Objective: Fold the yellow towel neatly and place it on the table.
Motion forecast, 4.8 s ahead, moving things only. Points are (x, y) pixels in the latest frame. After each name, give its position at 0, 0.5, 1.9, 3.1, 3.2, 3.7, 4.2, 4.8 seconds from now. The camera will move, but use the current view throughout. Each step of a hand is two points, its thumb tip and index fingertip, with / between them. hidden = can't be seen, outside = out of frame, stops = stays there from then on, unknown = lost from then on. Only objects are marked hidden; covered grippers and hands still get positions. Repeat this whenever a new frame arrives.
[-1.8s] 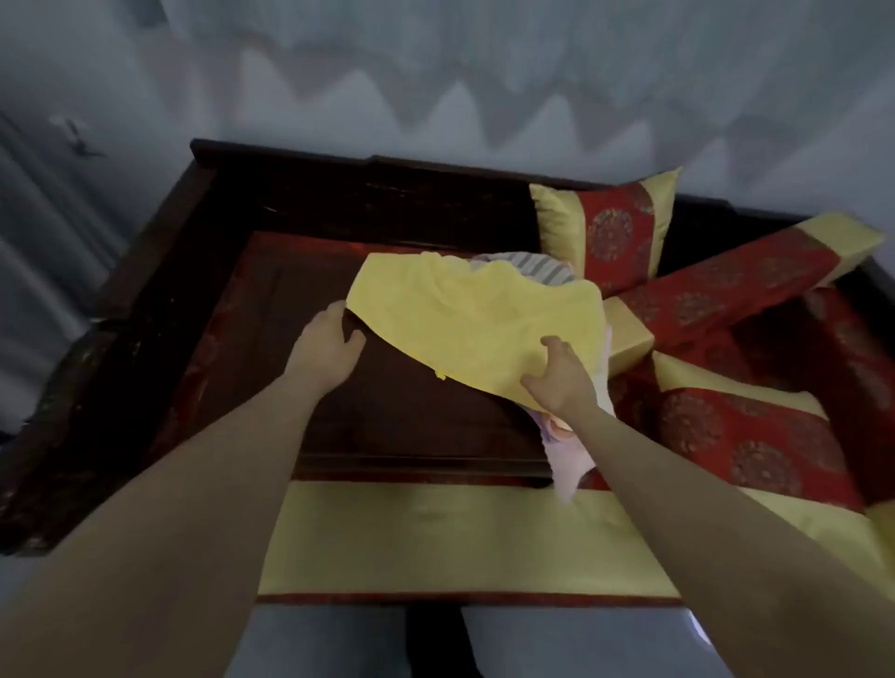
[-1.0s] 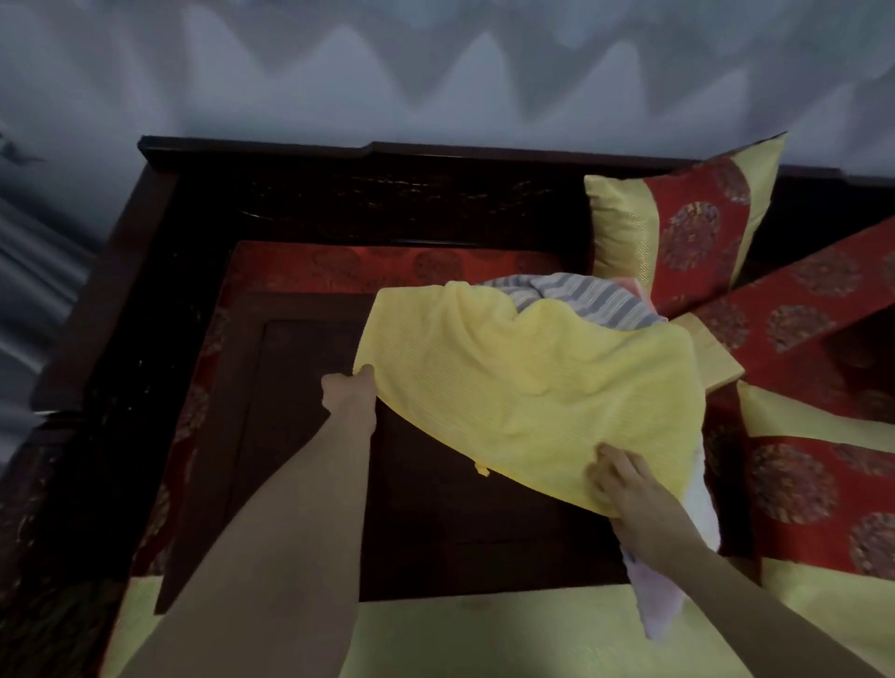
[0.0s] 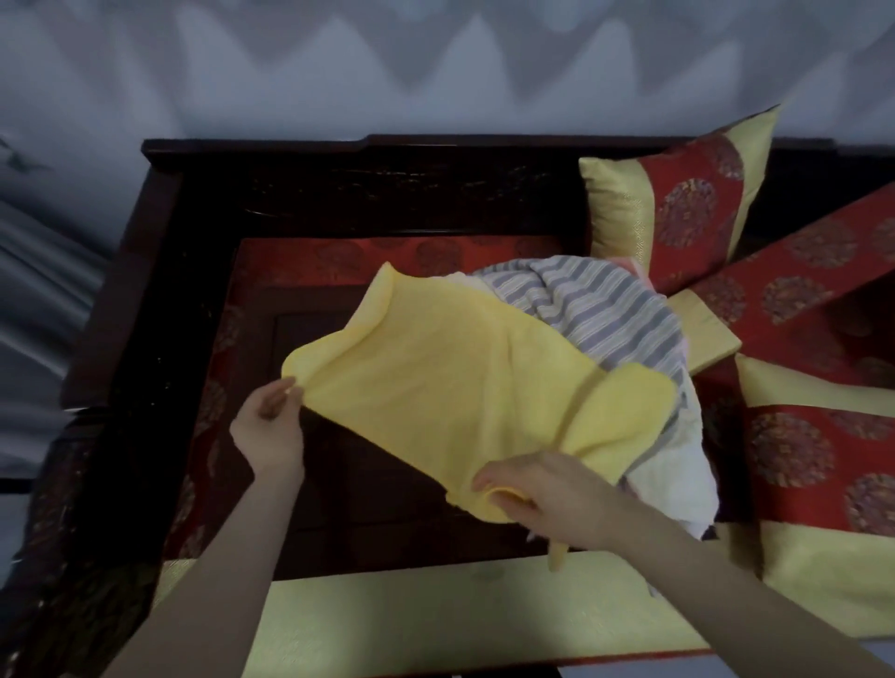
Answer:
yellow towel: (475, 391) (431, 403) (446, 436) (408, 447) (403, 449) (385, 457) (379, 468) (322, 369)
left hand: (302, 392)/(295, 380) (296, 397)/(287, 389) (428, 415)/(439, 407) (305, 502)/(304, 502) (303, 508)/(303, 509) (291, 519)/(299, 521) (294, 538)/(300, 529) (176, 409)/(177, 382)
right hand: (500, 499)/(475, 486) (545, 475)/(524, 469) (447, 411)/(453, 401) (469, 497)/(470, 502) (458, 515)/(459, 490) (466, 443)/(465, 447) (330, 381)/(331, 379) (401, 232)/(403, 233)

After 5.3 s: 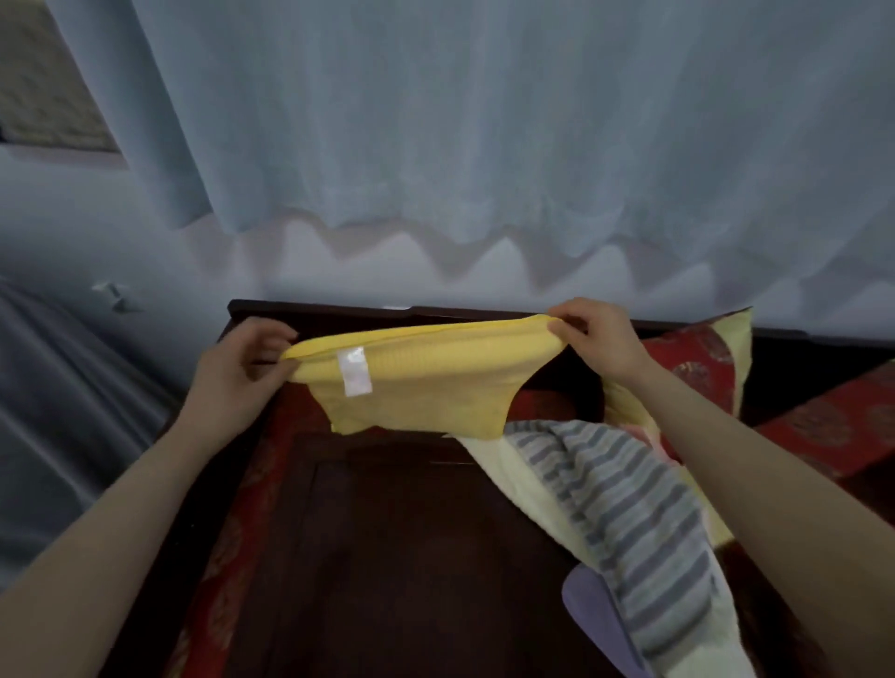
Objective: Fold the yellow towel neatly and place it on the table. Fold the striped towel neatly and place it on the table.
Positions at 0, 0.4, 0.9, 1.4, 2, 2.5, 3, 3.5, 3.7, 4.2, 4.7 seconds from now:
yellow towel: (422, 377) (418, 405) (426, 621) (427, 586) (395, 549) (373, 494) (367, 499) stops
gray striped towel: (629, 517) (629, 517) (629, 517) (629, 517) (629, 517) (629, 517) (617, 473) (589, 544) (592, 541) (624, 590) (654, 398)
left hand: (296, 361)/(301, 336) (289, 337)/(284, 333) outside (332, 539)/(332, 537) (361, 607)/(346, 543) (343, 527)/(334, 476) (525, 508)/(528, 504) (558, 471)/(553, 499) (544, 459)/(535, 449) (659, 533)/(675, 513) (503, 485)/(492, 481)
right hand: (553, 323)/(549, 314) (562, 311)/(559, 315) (539, 602)/(541, 612) (520, 515)/(518, 514) (427, 600)/(444, 524) (429, 519)/(452, 469) (618, 474)/(621, 494) (612, 517)/(631, 555) (645, 491)/(648, 521) (607, 470)/(604, 441) (830, 162)/(839, 180)

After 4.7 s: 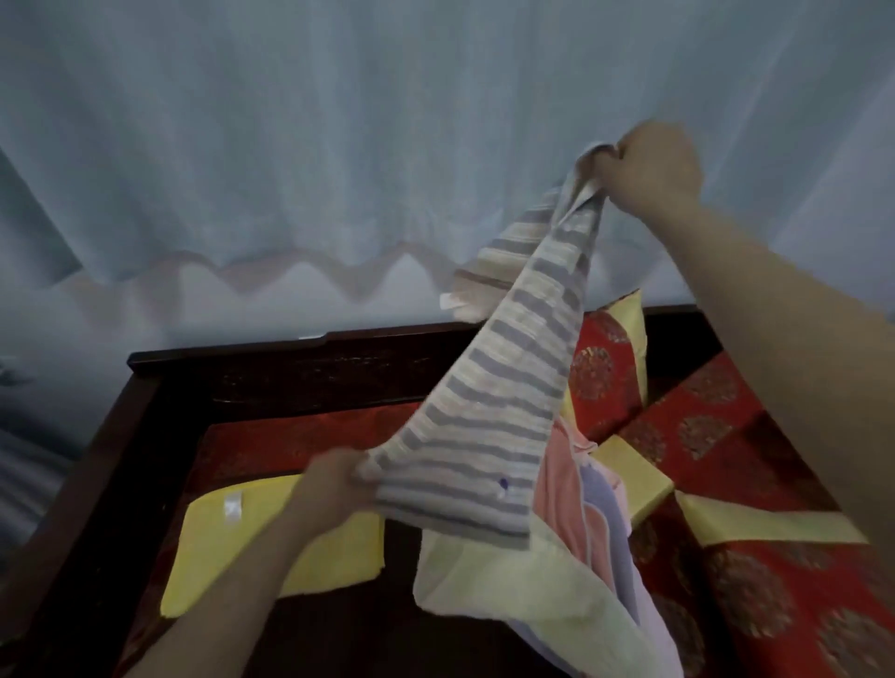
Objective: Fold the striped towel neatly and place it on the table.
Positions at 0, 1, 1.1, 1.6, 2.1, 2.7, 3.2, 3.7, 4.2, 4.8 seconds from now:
gray striped towel: (496, 384) (419, 594) (431, 594) (442, 585) (421, 603) (383, 628) (387, 615) (353, 582) (287, 410) (322, 673)
left hand: (385, 493)/(372, 492) (239, 649)/(200, 633) (304, 608)/(289, 606) (427, 618)/(438, 619) (414, 616)/(424, 609) outside unknown
right hand: (605, 157)/(622, 171) (597, 648)/(581, 561) (607, 624)/(554, 566) (490, 611)/(487, 611) (417, 600)/(425, 593) (456, 522)/(448, 521) (395, 497)/(395, 499) (398, 446)/(399, 445) (437, 333)/(444, 328) outside

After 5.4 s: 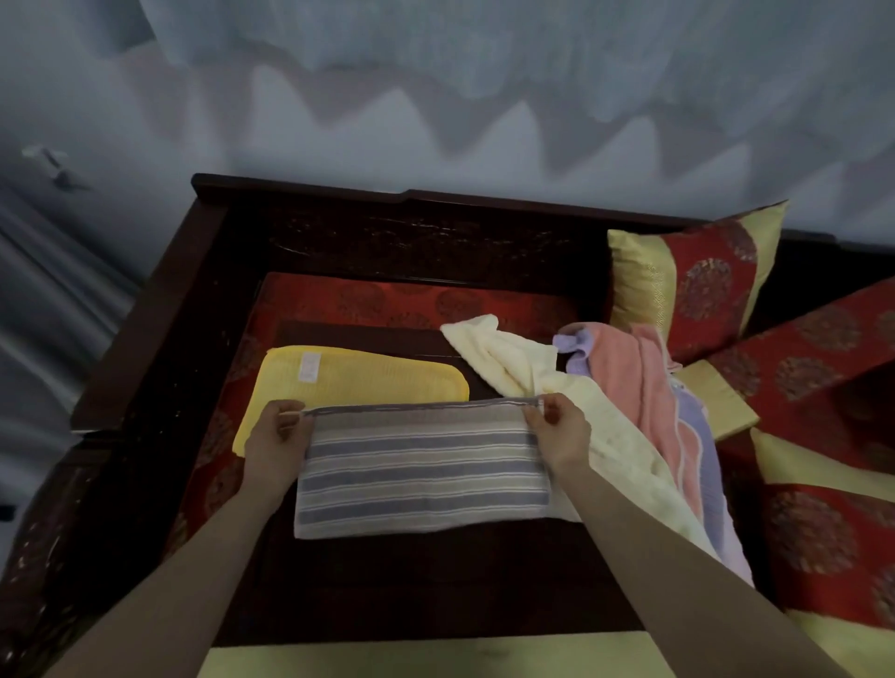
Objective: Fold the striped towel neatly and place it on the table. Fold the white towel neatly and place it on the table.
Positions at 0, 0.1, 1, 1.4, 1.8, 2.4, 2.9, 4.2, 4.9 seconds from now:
gray striped towel: (424, 468) (422, 469) (353, 400) (360, 390) (365, 379) stops
cream white towel: (608, 440) (608, 440) (608, 440) (608, 440) (581, 418) (599, 455) (641, 449) (529, 522) (537, 447)
left hand: (313, 415)/(304, 409) (309, 418)/(288, 409) (275, 387)/(245, 391) (317, 409)/(294, 370) (372, 425)/(361, 391) (530, 482)/(525, 485) (510, 424)/(518, 438) (374, 530)/(391, 529) (478, 361)/(476, 368)
right hand: (526, 407)/(535, 409) (521, 414)/(543, 409) (432, 420)/(455, 373) (413, 414)/(418, 376) (554, 429)/(576, 402) (605, 477)/(615, 491) (594, 443)/(605, 456) (622, 547)/(613, 527) (605, 409)/(600, 405)

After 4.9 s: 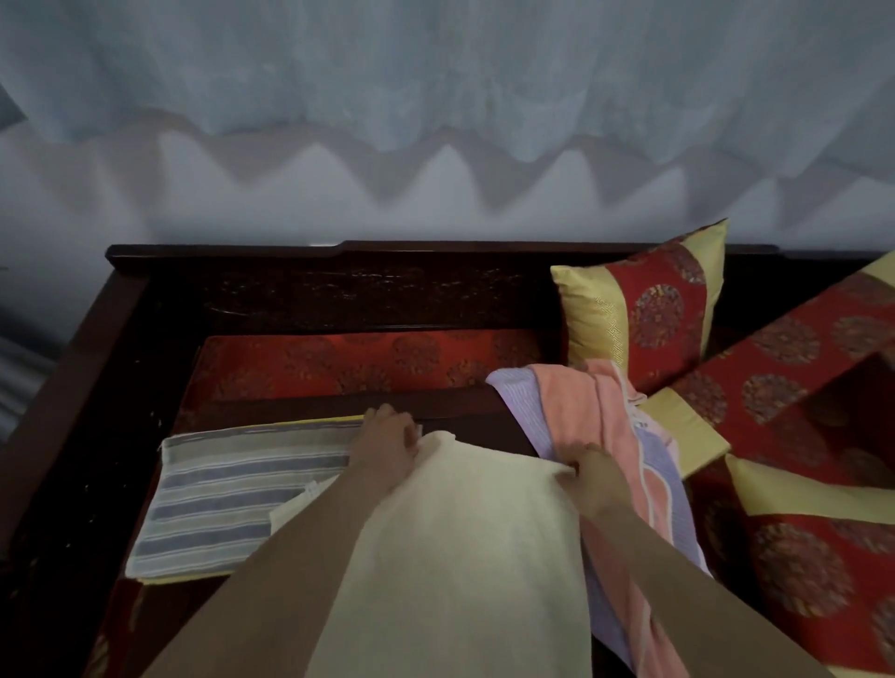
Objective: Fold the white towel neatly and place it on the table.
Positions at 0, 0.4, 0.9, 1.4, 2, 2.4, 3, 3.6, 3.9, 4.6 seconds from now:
cream white towel: (461, 559) (431, 584) (403, 576) (412, 569) (352, 435) (339, 463) (326, 354) (380, 435) (382, 338) (423, 650)
left hand: (417, 430)/(416, 438) (276, 525)/(283, 525) (280, 524)/(280, 512) (289, 529)/(295, 521) (151, 354)/(173, 320) outside/(40, 382) outside (13, 432)/(6, 409) (75, 206)/(86, 206) outside
right hand: (561, 469)/(556, 462) (568, 552)/(569, 552) (480, 462)/(476, 435) (481, 453)/(479, 439) (534, 313)/(538, 312) (584, 301)/(558, 302) (634, 318)/(613, 321) (628, 371)/(614, 358) (646, 111)/(624, 107) outside

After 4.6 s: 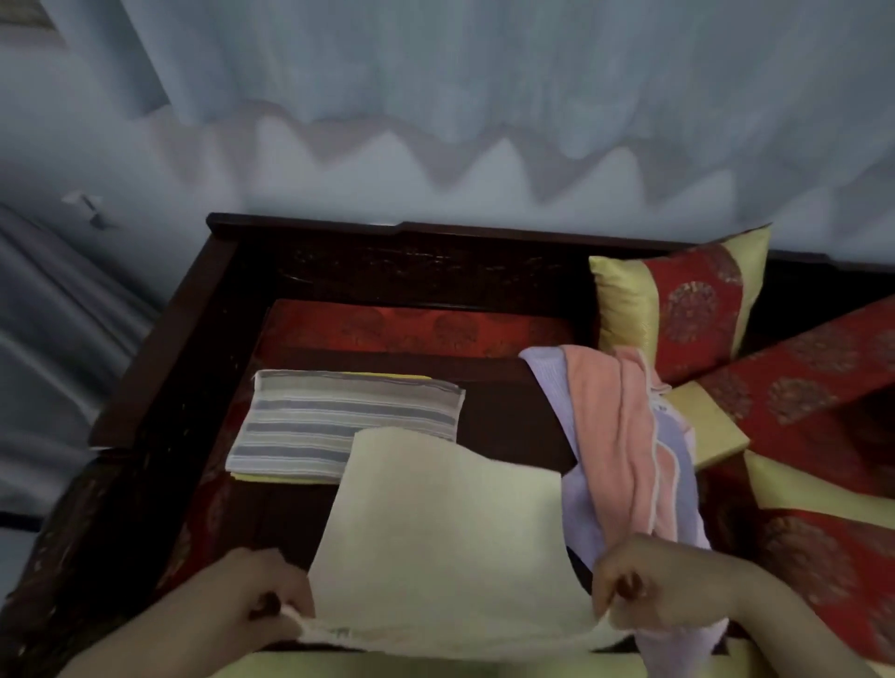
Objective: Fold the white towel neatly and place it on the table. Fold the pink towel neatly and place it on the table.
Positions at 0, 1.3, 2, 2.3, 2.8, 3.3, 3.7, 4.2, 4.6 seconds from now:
cream white towel: (447, 548) (455, 498) (350, 418) (351, 425) (347, 418) stops
salmon pink towel: (622, 440) (622, 440) (622, 440) (622, 440) (622, 440) (614, 463) (616, 463) (637, 394) (651, 331)
left hand: (305, 637)/(315, 621) (395, 442)/(398, 446) (250, 382)/(257, 379) (260, 393)/(254, 392) (293, 388)/(285, 372) (565, 425)/(571, 421) (605, 426)/(598, 429) (599, 407)/(594, 403) (594, 347)/(600, 368)
right hand: (606, 611)/(590, 615) (538, 477)/(550, 471) (450, 373)/(459, 362) (442, 383)/(450, 366) (565, 409)/(575, 388) (642, 439)/(662, 446) (642, 444)/(656, 446) (703, 328)/(688, 323) (804, 153)/(817, 143)

